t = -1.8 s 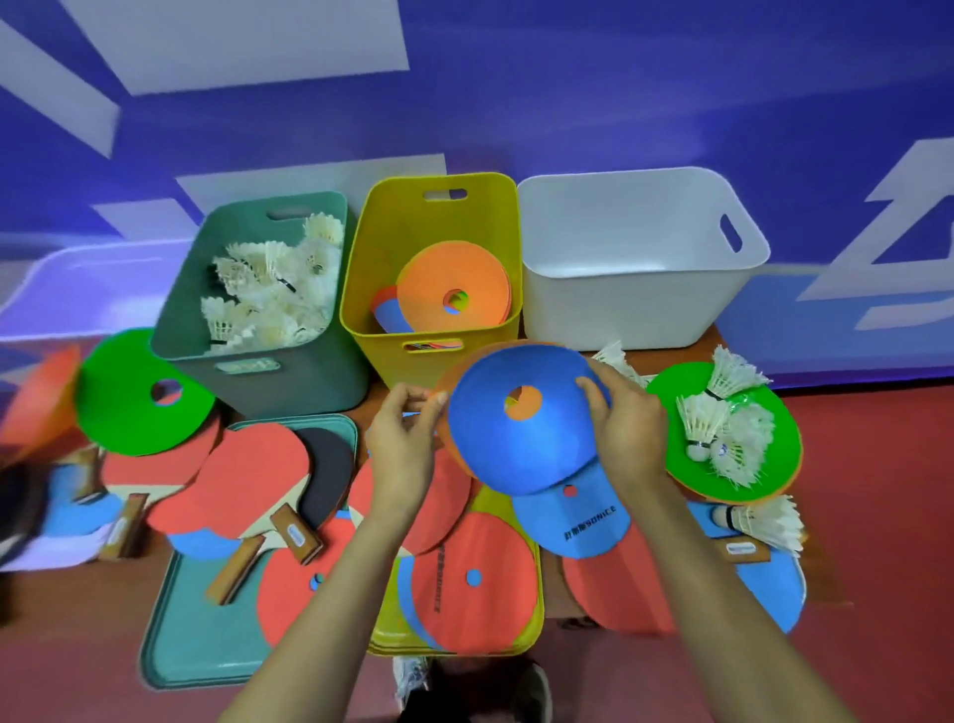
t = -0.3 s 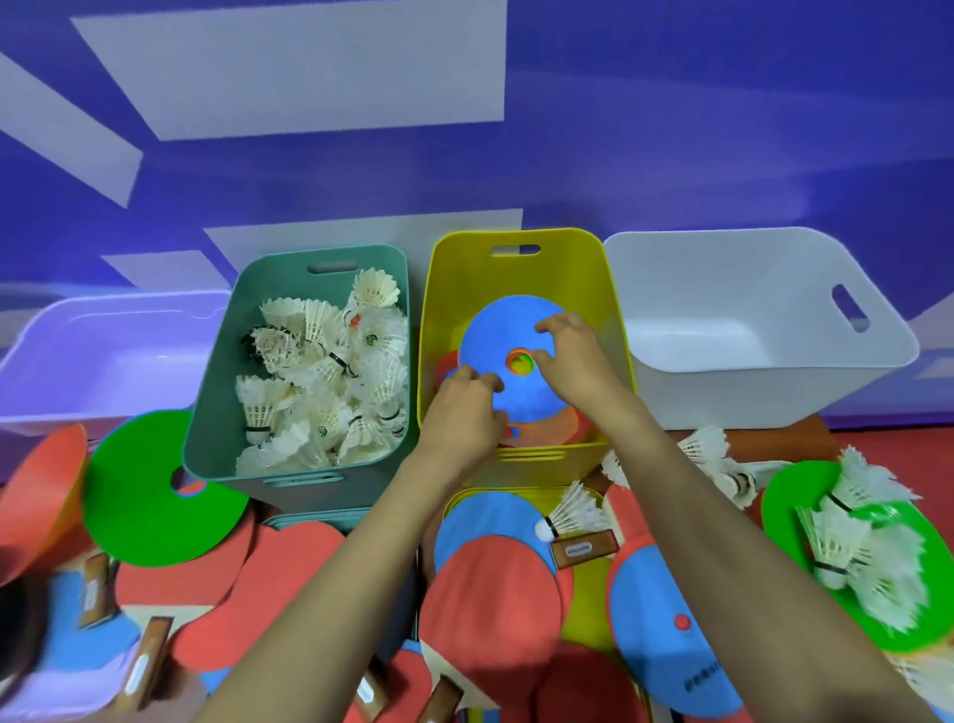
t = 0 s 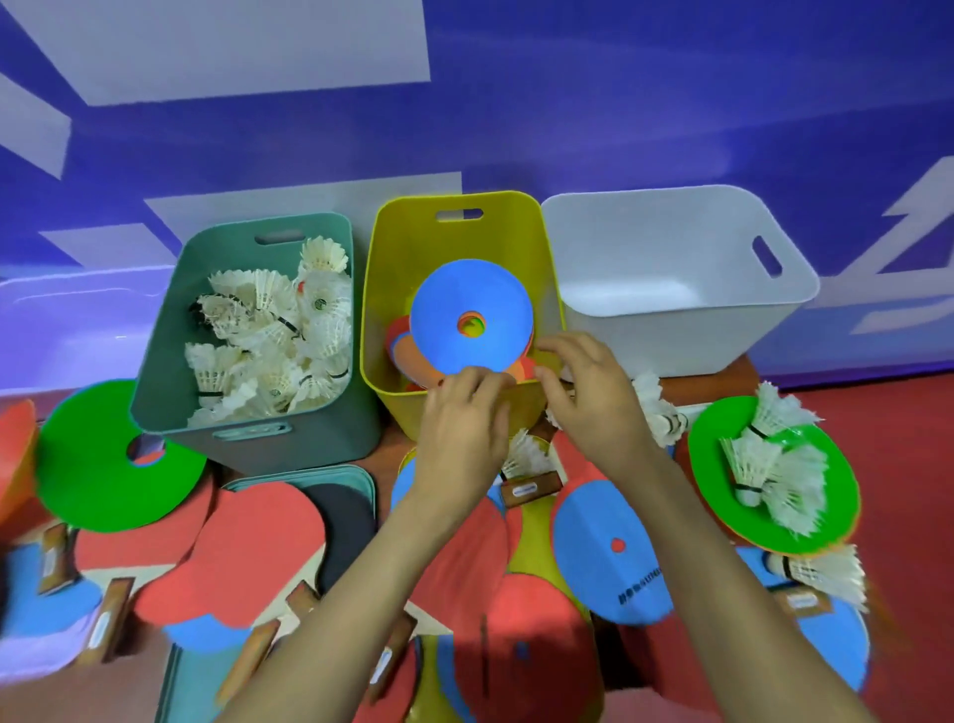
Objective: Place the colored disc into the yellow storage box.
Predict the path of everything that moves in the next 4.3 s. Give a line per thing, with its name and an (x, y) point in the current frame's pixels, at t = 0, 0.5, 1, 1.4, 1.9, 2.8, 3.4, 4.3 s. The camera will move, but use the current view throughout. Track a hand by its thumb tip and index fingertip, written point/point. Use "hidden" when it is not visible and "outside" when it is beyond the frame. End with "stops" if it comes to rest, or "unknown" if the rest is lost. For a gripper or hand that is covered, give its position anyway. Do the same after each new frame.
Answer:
flat blue disc with black lettering: (617, 550) (607, 545) (605, 540) (611, 541) (604, 544) (555, 485) (284, 409) (59, 302)
left hand: (500, 407)/(508, 386) (536, 562)/(540, 537) (567, 563)/(543, 532) (572, 569)/(570, 552) (561, 577)/(557, 547) (512, 515)/(514, 511) (201, 445)/(190, 439) outside
right hand: (541, 365)/(536, 343) (596, 540)/(597, 497) (621, 580)/(617, 533) (643, 546)/(664, 498) (605, 605)/(637, 510) (602, 469)/(610, 434) (310, 385)/(306, 333) (68, 286)/(60, 274)

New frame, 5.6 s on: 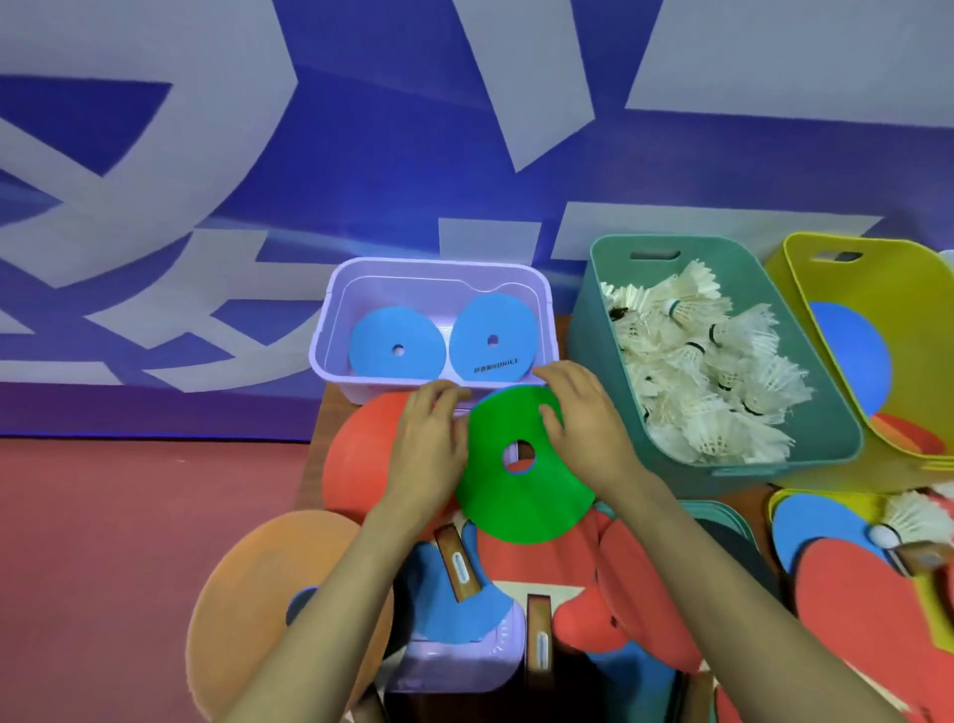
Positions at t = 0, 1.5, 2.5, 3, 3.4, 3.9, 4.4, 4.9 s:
green saucer cone: (525, 464) (578, 443) outside (856, 320) (859, 360) (946, 379) stops
blue saucer cone: hidden (473, 390) (852, 385) (826, 408) (876, 429) (804, 403) stops
left hand: (458, 420)/(463, 396) (489, 423)/(477, 435) (894, 368)/(880, 334) (849, 410)/(835, 387) (907, 404)/(892, 374) outside outside outside
right hand: (550, 412)/(539, 374) (654, 405)/(675, 366) outside (922, 349)/(910, 297) (891, 357)/(894, 315) outside outside outside

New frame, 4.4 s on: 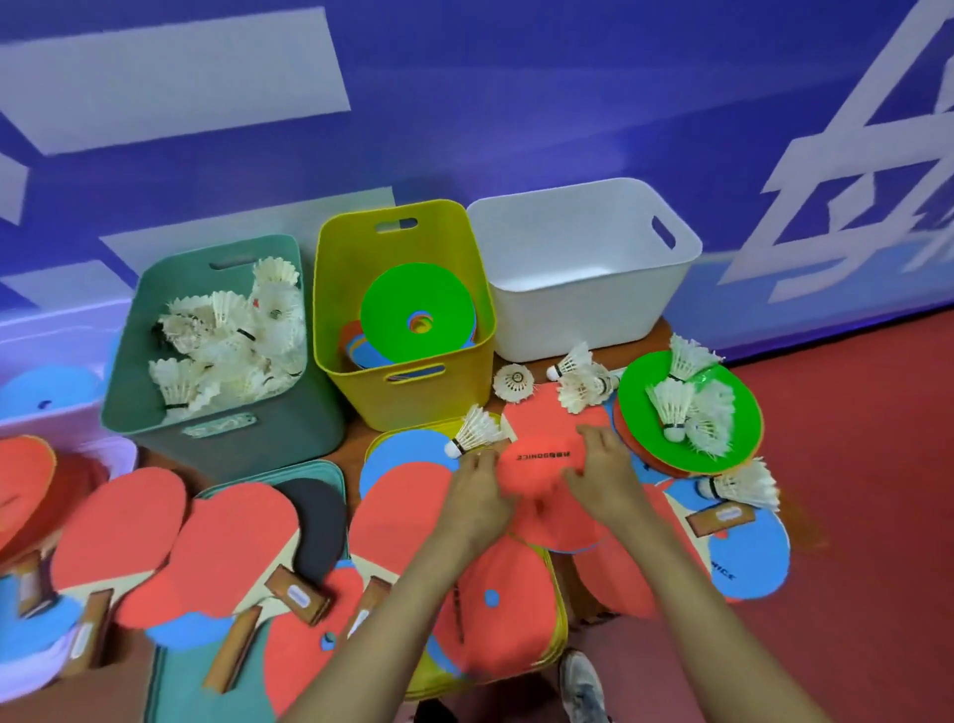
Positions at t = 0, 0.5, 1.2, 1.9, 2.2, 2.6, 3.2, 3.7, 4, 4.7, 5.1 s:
flat red disc with black lettering: (546, 477) (548, 483) (508, 486) (500, 477) (483, 421) (409, 340) (406, 340) (407, 346) stops
flat red disc with black lettering: hidden hidden (561, 494) (561, 468) (541, 372) (490, 285) (415, 273) (424, 296) stops
plain flat blue disc: hidden hidden hidden (597, 469) (597, 469) (597, 469) (597, 469) (597, 469) (597, 469) (597, 469) (551, 443)
left hand: (513, 495)/(499, 451) (518, 480)/(516, 464) (462, 485)/(472, 480) (452, 485)/(450, 473) (441, 427)/(440, 411) (342, 335)/(344, 316) (369, 301)/(388, 284) (386, 329)/(389, 311) (406, 312)/(407, 293) (527, 507)/(504, 476) (520, 486)/(527, 477)
right hand: (566, 467)/(578, 427) (573, 488)/(584, 425) (578, 471)/(575, 436) (579, 427)/(558, 409) (591, 336)/(575, 327) (532, 227)/(515, 220) (428, 236)/(413, 226) (441, 268)/(418, 220) (449, 276)/(439, 242) (581, 463)/(579, 436) (585, 482)/(580, 443)

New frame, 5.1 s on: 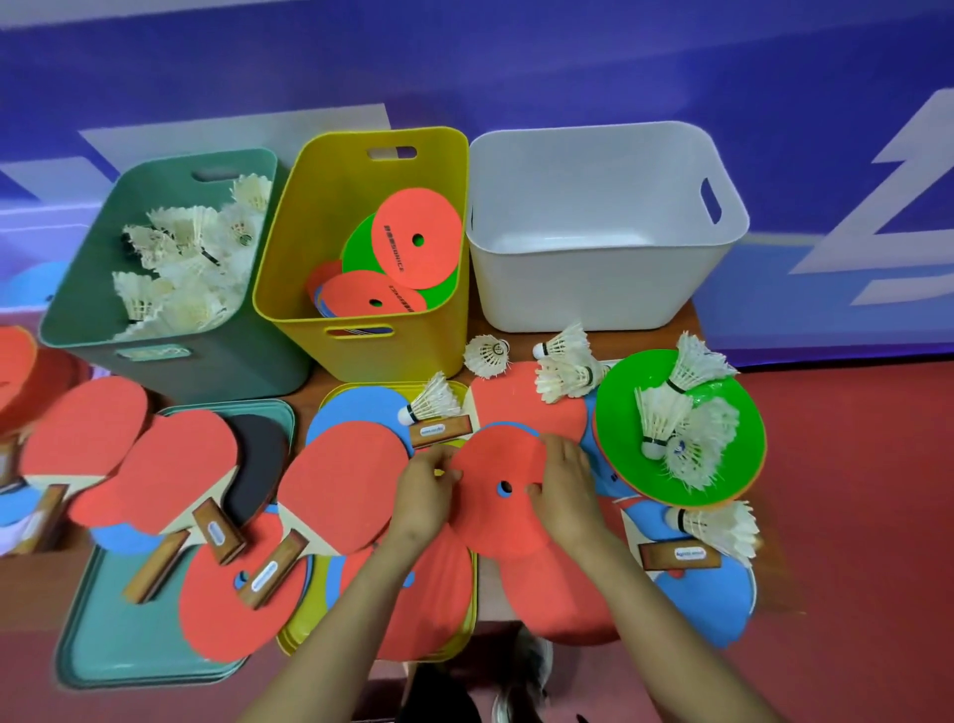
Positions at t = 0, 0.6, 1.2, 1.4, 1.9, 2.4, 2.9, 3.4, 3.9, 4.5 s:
plain flat red disc: (502, 490) (467, 440) (413, 400) (431, 411) (355, 405) (30, 278) outside (29, 297) stops
plain flat blue disc: (517, 428) (525, 412) (503, 356) (476, 361) (384, 347) (111, 238) (69, 261) (101, 282) stops
left hand: (455, 473)/(465, 465) (403, 438)/(403, 438) (352, 400)/(357, 392) (377, 393)/(388, 390) (278, 383)/(288, 375) outside outside outside (236, 168)/(250, 151) (364, 300)/(371, 262)
right hand: (536, 481)/(542, 437) (514, 410)/(508, 404) (541, 332)/(526, 327) (495, 336)/(476, 334) (361, 340)/(344, 343) (64, 179)/(54, 170) (29, 214)/(28, 204) (24, 201)/(24, 174) (329, 195)/(337, 169) (424, 211)/(428, 188)

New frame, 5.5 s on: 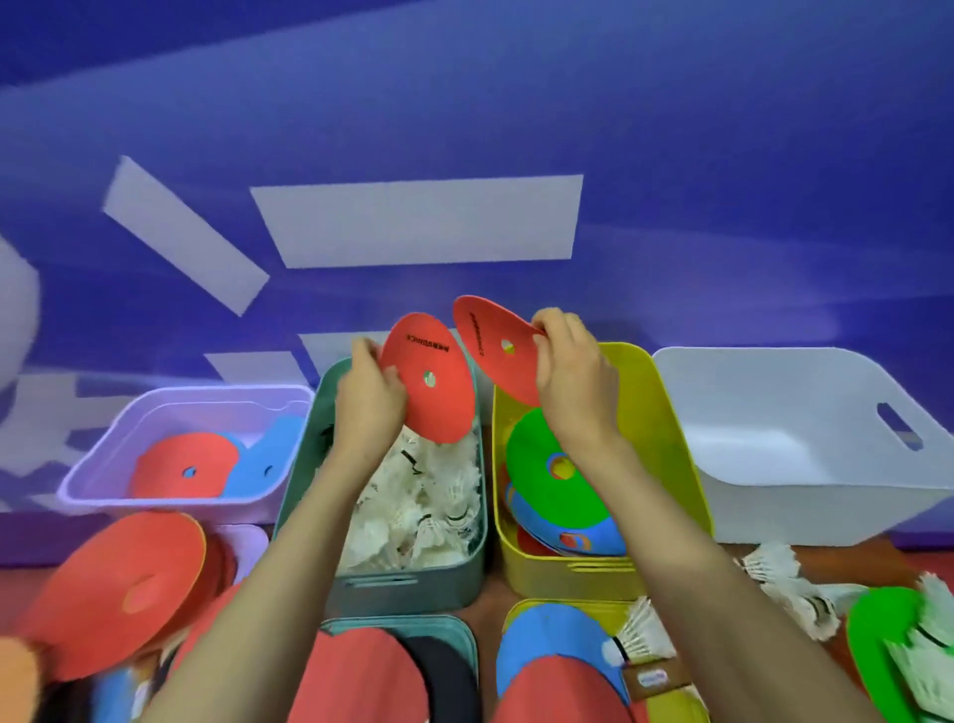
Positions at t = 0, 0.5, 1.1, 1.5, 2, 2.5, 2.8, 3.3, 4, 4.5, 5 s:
flat red disc with black lettering: (429, 379) (136, 431) (190, 467) (180, 468) stops
flat red disc with black lettering: (502, 347) (228, 410) (259, 461) (267, 457) stops
red saucer cone: (116, 590) (116, 590) (116, 590) (116, 590) (161, 582) (203, 491) (365, 399) (605, 398) (580, 425) (591, 428) (591, 428)
yellow saucer cone: hidden hidden hidden hidden hidden (130, 496) (246, 406) (498, 455) (572, 501) (563, 497) (563, 497)
white shuttlecock: (639, 635) (639, 635) (639, 635) (639, 635) (639, 635) (639, 635) (639, 635) (639, 635) (639, 635) (639, 635) (663, 645)
left hand: (387, 362)/(384, 353) (73, 447)/(66, 436) (150, 454)/(129, 423) (125, 590)/(139, 559) (113, 599)/(90, 557) (94, 510)/(74, 539) (184, 448)/(188, 432) (438, 445)/(434, 413) (544, 451)/(539, 417) (635, 539)/(639, 506) (720, 693)/(707, 647)
right hand: (540, 330)/(538, 329) (222, 392)/(224, 386) (235, 425)/(233, 388) (170, 539)/(178, 533) (206, 544)/(217, 536) (271, 444)/(269, 435) (441, 410)/(444, 380) (659, 410)/(662, 381) (611, 414)/(594, 371) (677, 551)/(670, 496) (788, 684)/(777, 624)

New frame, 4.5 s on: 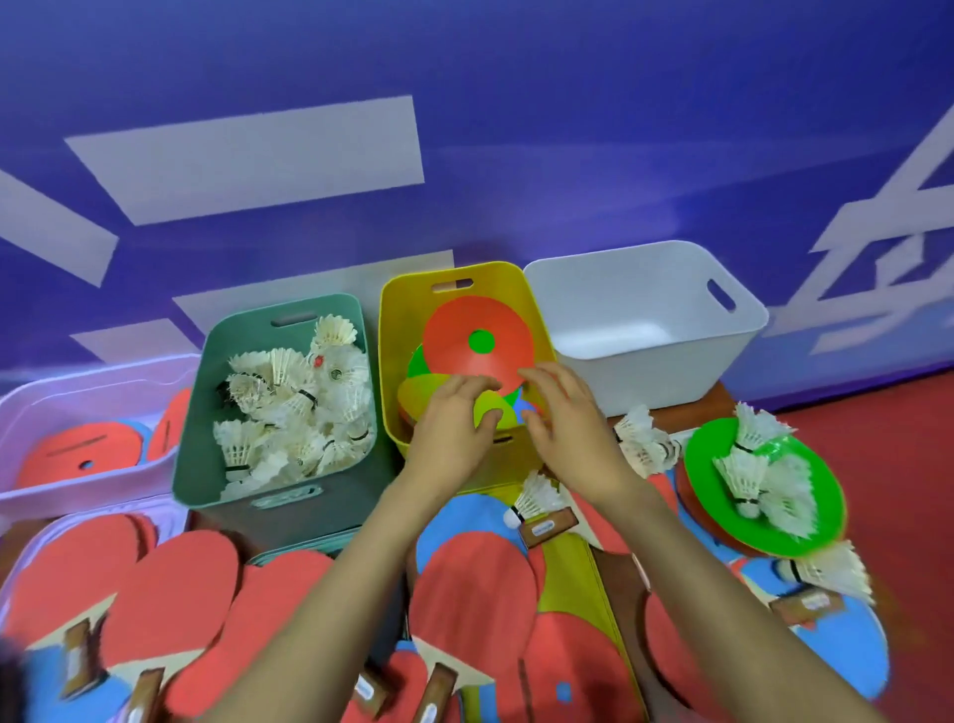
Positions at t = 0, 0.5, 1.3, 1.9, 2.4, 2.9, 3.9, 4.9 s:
white shuttlecock: (534, 501) (553, 504) (532, 497) (486, 439) (230, 408) (245, 335) (231, 347) hidden
white shuttlecock: (572, 450) (572, 450) (583, 447) (559, 392) (324, 345) (296, 300) (320, 324) hidden
left hand: (497, 409)/(499, 384) (582, 516)/(574, 488) (545, 505)/(540, 473) (535, 442)/(484, 435) (254, 420)/(197, 396) (253, 353)/(224, 323) (311, 340)/(306, 325) (673, 476)/(656, 440)
right hand: (531, 411)/(522, 370) (634, 499)/(627, 460) (612, 462)/(590, 434) (590, 402)/(580, 396) (350, 353)/(347, 354) (316, 302)/(318, 303) (341, 319)/(336, 301) (705, 443)/(687, 415)

